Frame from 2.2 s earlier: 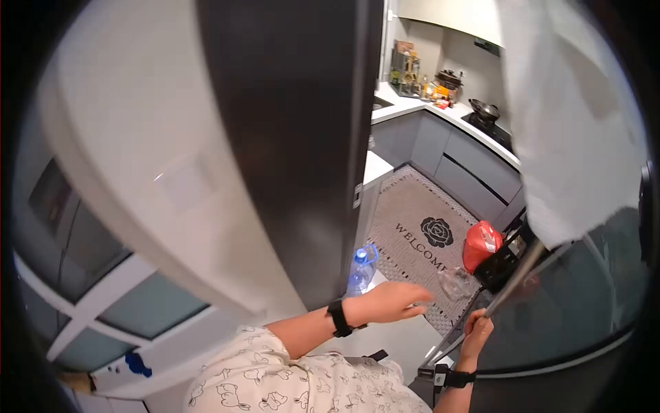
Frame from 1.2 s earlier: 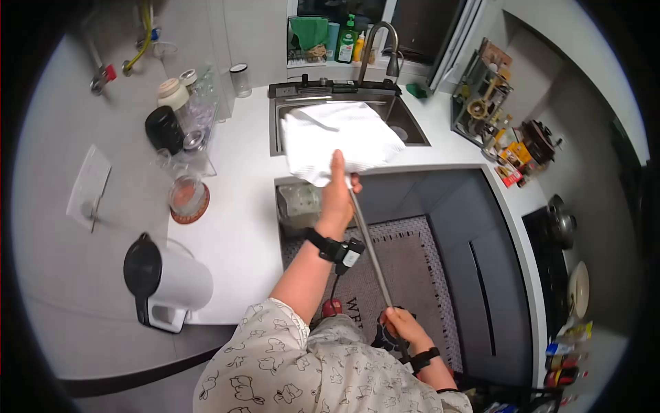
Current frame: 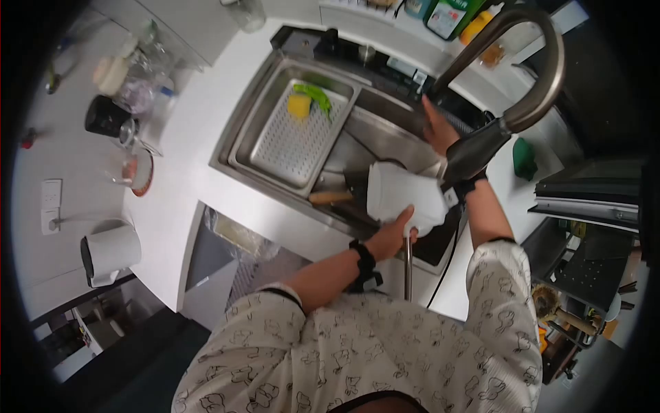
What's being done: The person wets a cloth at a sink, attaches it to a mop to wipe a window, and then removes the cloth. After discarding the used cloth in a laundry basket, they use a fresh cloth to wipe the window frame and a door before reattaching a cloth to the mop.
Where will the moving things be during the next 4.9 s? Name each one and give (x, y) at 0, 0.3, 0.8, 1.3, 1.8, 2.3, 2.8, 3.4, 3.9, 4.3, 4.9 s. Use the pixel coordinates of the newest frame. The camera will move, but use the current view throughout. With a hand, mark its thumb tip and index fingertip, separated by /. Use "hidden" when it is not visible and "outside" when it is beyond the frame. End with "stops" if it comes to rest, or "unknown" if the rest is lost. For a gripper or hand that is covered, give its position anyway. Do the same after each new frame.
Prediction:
flat mop with metal pole: (408, 248) (407, 243) (405, 245) (393, 241) (368, 212) (370, 240) (375, 284) (257, 255) (510, 289) (544, 311) (504, 271)
white cloth: (404, 196) (406, 187) (402, 194) (392, 190) (345, 131) (323, 112) (206, 14) hidden hidden hidden hidden
gray utensil rack: (583, 274) (583, 274) (583, 274) (583, 274) (583, 274) (583, 274) (583, 274) (583, 274) (583, 274) (583, 274) (562, 264)
left hand: (411, 206)/(415, 215) (411, 197)/(420, 212) (410, 204)/(419, 222) (397, 196)/(403, 215) (367, 178)/(359, 136) (374, 223)/(381, 230) (372, 244)/(371, 244) (189, 143)/(229, 153) unknown
right hand: (426, 128)/(425, 98) (431, 123)/(418, 94) (424, 122)/(415, 98) (456, 123)/(451, 114) (382, 320)/(400, 303) (395, 335)/(403, 332) (534, 364)/(560, 346) unknown

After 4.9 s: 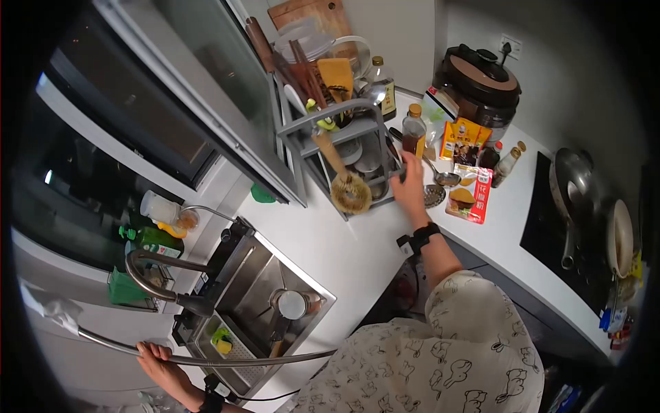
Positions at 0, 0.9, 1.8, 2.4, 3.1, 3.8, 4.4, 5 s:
flat mop with metal pole: (175, 359) (182, 336) (187, 281) (135, 315) (155, 407) outside hidden hidden
white cloth: (52, 308) (30, 260) (52, 192) (58, 261) (72, 378) hidden hidden hidden
hinged glass window sash: (201, 88) (201, 88) (201, 88) (181, 78) (196, 33) outside outside outside
gray utensil rack: (338, 145) (332, 129) (375, 110) (367, 158) stops
left hand: (139, 347)/(150, 350) (135, 321)/(145, 319) (154, 262)/(166, 265) (125, 304)/(134, 302) (129, 398)/(133, 394) outside unknown
right hand: (398, 172)/(408, 153) (386, 157)/(390, 153) (427, 137)/(427, 134) (181, 172)/(169, 163) (232, 149)/(215, 136) (271, 129)/(249, 112) (279, 295)/(239, 278) (275, 367)/(265, 355)

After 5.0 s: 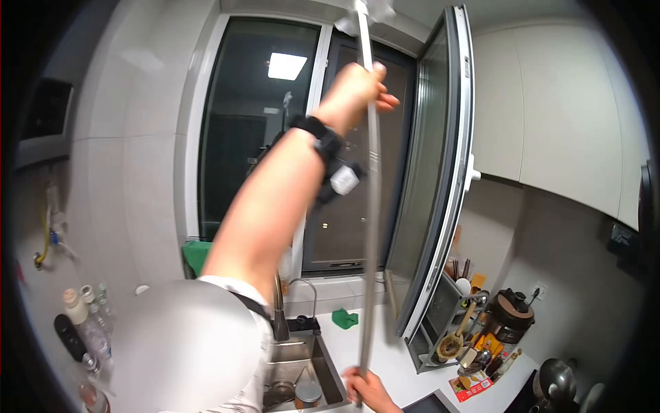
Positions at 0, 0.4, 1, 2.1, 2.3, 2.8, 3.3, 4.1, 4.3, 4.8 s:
flat mop with metal pole: (373, 196) (406, 220) (407, 198) (378, 138) (388, 154) hidden hidden (399, 195) (404, 203) (410, 236)
white cloth: (366, 12) (378, 90) (366, 76) (333, 75) (343, 62) hidden hidden (361, 110) (366, 117) (374, 143)
left hand: (386, 65)/(381, 83) (422, 187)/(418, 194) (427, 225)/(421, 224) (408, 145)/(407, 138) (406, 197)/(402, 176) unknown
right hand: (351, 378)/(342, 372) (366, 385)/(360, 401) (365, 355)/(352, 360) (364, 226)/(369, 214) (353, 311)/(368, 299) unknown

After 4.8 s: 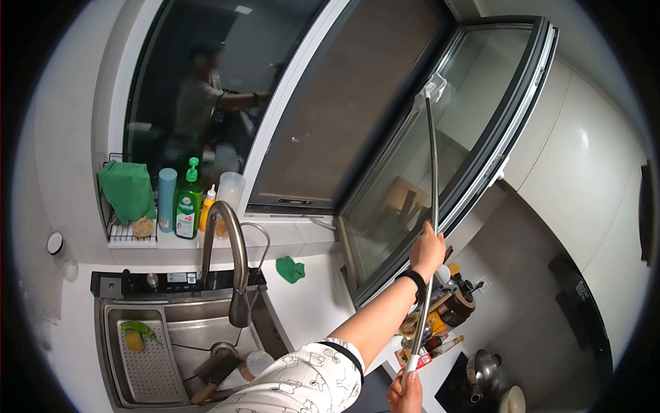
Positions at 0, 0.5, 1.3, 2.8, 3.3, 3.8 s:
flat mop with metal pole: (435, 222) (396, 279) (360, 335) hidden hidden hidden
white cloth: (431, 91) (398, 148) (369, 221) hidden hidden hidden
left hand: (442, 233)/(426, 223) (401, 294)/(391, 291) (364, 332)/(356, 333) unknown
right hand: (415, 373)/(402, 376) (382, 412)/outside outside unknown

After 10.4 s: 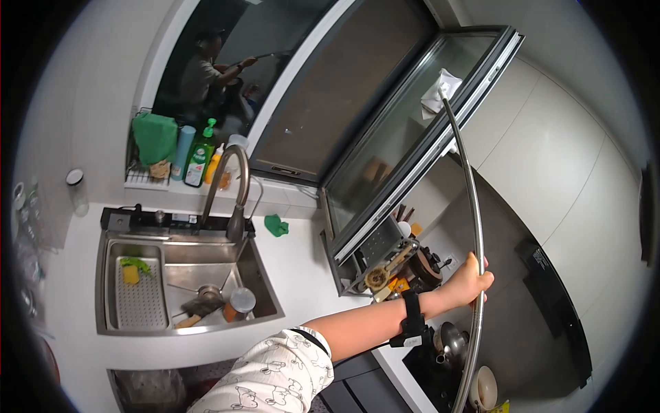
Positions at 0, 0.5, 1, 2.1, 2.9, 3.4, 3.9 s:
flat mop with metal pole: hidden hidden (345, 303) (347, 330) (325, 290) (324, 274) (323, 258)
white cloth: hidden hidden (343, 195) (349, 218) (298, 192) (309, 199) (319, 205)

